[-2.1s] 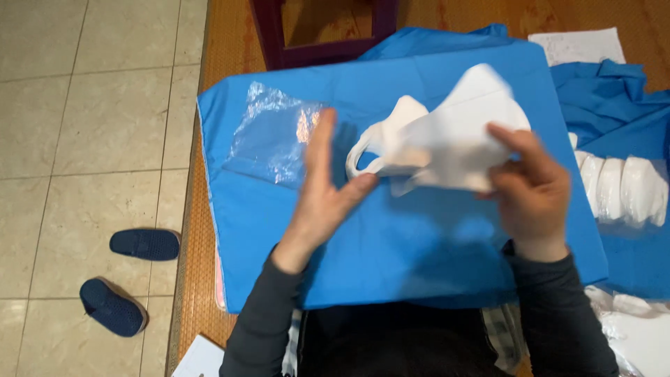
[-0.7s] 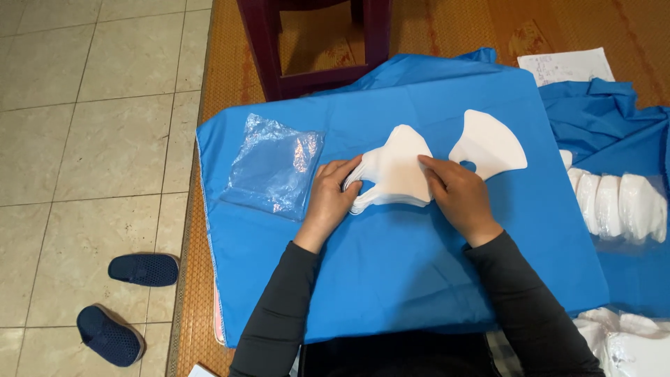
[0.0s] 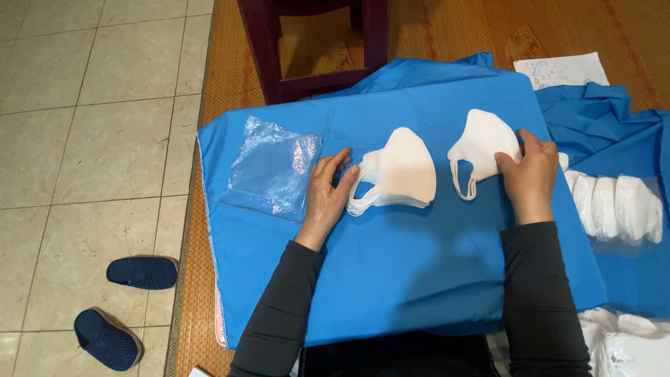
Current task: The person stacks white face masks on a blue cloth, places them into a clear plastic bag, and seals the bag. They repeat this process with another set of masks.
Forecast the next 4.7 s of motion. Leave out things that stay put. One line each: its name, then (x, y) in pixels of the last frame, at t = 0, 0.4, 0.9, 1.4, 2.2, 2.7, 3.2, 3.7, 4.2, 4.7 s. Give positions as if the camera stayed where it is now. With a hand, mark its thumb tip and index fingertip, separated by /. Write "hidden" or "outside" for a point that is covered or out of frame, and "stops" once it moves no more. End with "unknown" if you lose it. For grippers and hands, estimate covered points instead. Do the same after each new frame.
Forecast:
white face mask: (486, 142) (486, 142) (489, 144) (489, 143) (404, 161) (400, 165) (403, 165) (403, 165) (403, 165) hidden
white face mask: hidden hidden hidden hidden (494, 148) (494, 148) (494, 148) (491, 149) (503, 135) (422, 156)
left hand: (355, 168)/(348, 148) (357, 170)/(351, 150) (359, 170)/(350, 149) (368, 181)/(356, 140) (358, 178)/(357, 155) (356, 187)/(359, 163) (362, 173)/(347, 146) (364, 175)/(353, 148) (366, 176)/(358, 148) (367, 177)/(356, 143)
right hand: (499, 156)/(521, 128) (513, 151)/(519, 135) (521, 153)/(523, 147) (517, 161)/(532, 153) (432, 173)/(432, 147) (430, 178)/(419, 161) (499, 152)/(524, 122) (500, 157)/(519, 137) (528, 139)/(529, 136) (453, 163)/(456, 133)

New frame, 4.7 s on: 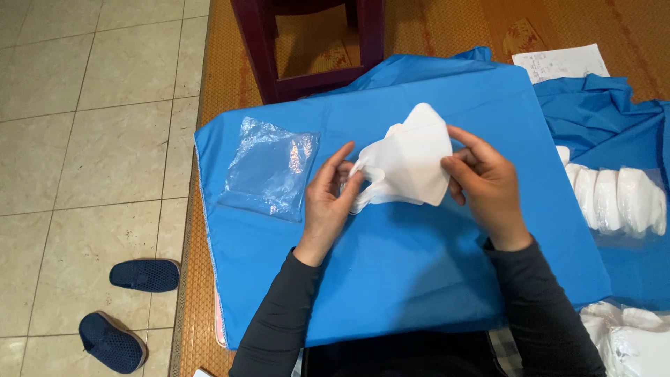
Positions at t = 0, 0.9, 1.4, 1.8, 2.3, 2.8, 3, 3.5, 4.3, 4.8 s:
stack of white face masks: (389, 183) (397, 173) (403, 172) (403, 169) (402, 170) (409, 169) (410, 171) (404, 173) (399, 183) (399, 186)
clear plastic bag: (269, 169) (269, 169) (269, 169) (269, 169) (269, 169) (269, 169) (269, 169) (269, 169) (269, 169) (302, 154)
white face mask: (412, 155) (403, 164) hidden hidden hidden hidden hidden hidden hidden hidden
left hand: (361, 177)/(349, 143) (369, 181)/(349, 151) (405, 159)/(378, 146) (412, 161)/(384, 147) (402, 191)/(392, 150) (406, 190)/(399, 156) (410, 188)/(401, 155) (388, 206)/(378, 150) (253, 200)/(263, 164) (270, 170)/(269, 151)
right hand: (448, 161)/(450, 130) (428, 159)/(441, 132) (413, 173)/(436, 137) (413, 176)/(438, 135) (408, 186)/(414, 140) (404, 186)/(426, 134) (404, 191)/(430, 137) (420, 184)/(437, 130) (416, 186)/(424, 137) (415, 189)/(421, 137)

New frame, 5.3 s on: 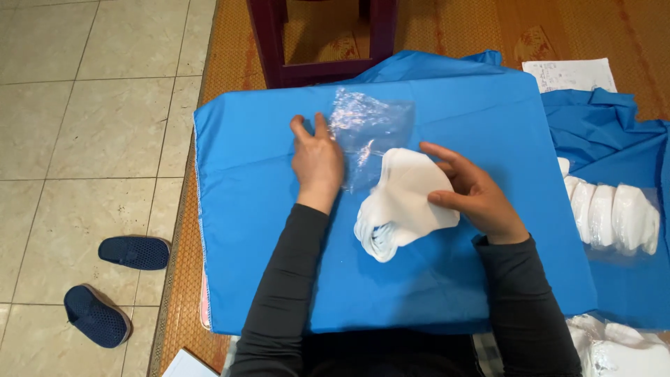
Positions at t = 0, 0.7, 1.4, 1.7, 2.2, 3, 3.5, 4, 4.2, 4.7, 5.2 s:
stack of white face masks: (407, 199) (397, 216) (393, 194) (391, 199) (387, 185) (384, 179) (380, 179) (381, 177) (382, 175) (387, 150) (372, 123)
clear plastic bag: (368, 136) (365, 125) (374, 121) (376, 119) (387, 120) (382, 124) (377, 128) (377, 127) (377, 127) (373, 125) (364, 127)
left hand: (328, 146)/(319, 118) (348, 143)/(354, 137) (356, 153)/(358, 142) (363, 146)/(363, 140) (368, 156)/(360, 132) (370, 166)/(364, 163) (369, 161)/(363, 163) (363, 163)/(361, 169) (354, 168)/(359, 169) (362, 180)/(348, 146) (364, 191)/(334, 139)
right hand: (428, 197)/(425, 143) (414, 209)/(401, 160) (405, 190)/(399, 154) (403, 187)/(394, 162) (403, 172)/(401, 153) (394, 216)/(393, 154) (407, 185)/(384, 158) (397, 187)/(378, 159) (394, 184)/(380, 155) (406, 158)/(374, 135) (380, 147)/(357, 114)

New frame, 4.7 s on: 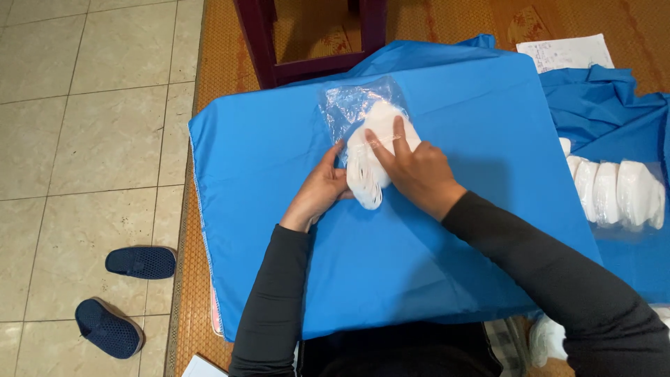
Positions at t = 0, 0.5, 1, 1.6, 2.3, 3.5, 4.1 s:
stack of white face masks: (380, 145) (363, 118) (366, 129) stops
clear plastic bag: (364, 120) (356, 123) (359, 135) (362, 136) (366, 137) (364, 133) (362, 132)
left hand: (357, 176)/(341, 143) (360, 187)/(327, 137) (349, 187)/(317, 137) (346, 166)/(349, 141) (356, 161)/(357, 159) (357, 193)/(350, 172) (341, 162)/(334, 160)
right hand: (400, 151)/(365, 130) (373, 142)/(347, 111) (396, 162)/(375, 131) (396, 173)/(379, 150) (405, 195)/(386, 181) (406, 167)/(402, 165) (401, 152)/(402, 154)

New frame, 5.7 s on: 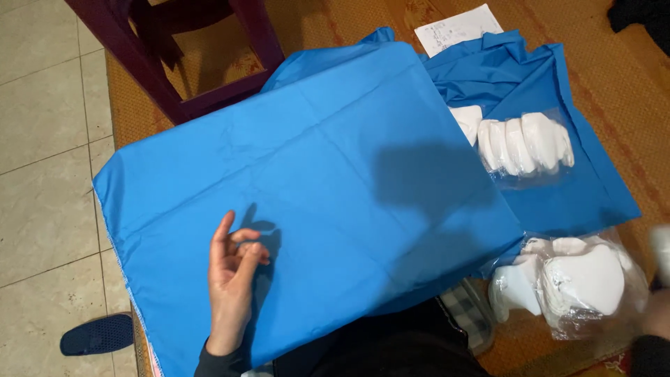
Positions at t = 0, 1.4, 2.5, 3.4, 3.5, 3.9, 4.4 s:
clear plastic bag: (584, 285) (584, 285) (506, 79) (279, 189) (286, 185) (280, 171) (179, 201)
stack of white face masks: (584, 281) (584, 281) (501, 72) (275, 182) (285, 182) (300, 191) (327, 146)
left hand: (256, 246)/(231, 213) (228, 254)/(212, 233) (237, 252)/(233, 226) (235, 186)/(230, 163) (225, 186)/(232, 165) (220, 178)/(231, 155) (147, 165)/(145, 161)
right hand: (634, 283)/(647, 257) (419, 118)/(432, 111) (498, 102)/(492, 94) (309, 187)/(314, 139) (311, 195)/(311, 146) (301, 212)/(296, 176) (347, 148)/(349, 118)

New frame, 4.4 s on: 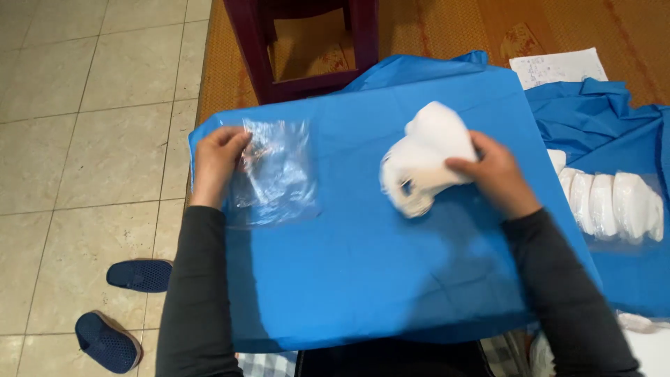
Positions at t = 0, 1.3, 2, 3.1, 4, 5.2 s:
stack of white face masks: (429, 155) (479, 135) stops
white face mask: hidden (480, 109) (386, 165) (385, 170) (385, 170) hidden
white face mask: hidden hidden (487, 122) (487, 122) (491, 122) (385, 166)
left hand: (251, 133)/(249, 128) (350, 182)/(351, 165) (337, 181)/(341, 166) (344, 182)/(339, 167) (332, 175)/(334, 164) (338, 181)/(339, 162)
right hand: (445, 162)/(453, 132) (512, 119)/(518, 116) (415, 171)/(415, 142) (470, 140)/(471, 126) (521, 130)/(527, 114) (416, 177)/(409, 155)

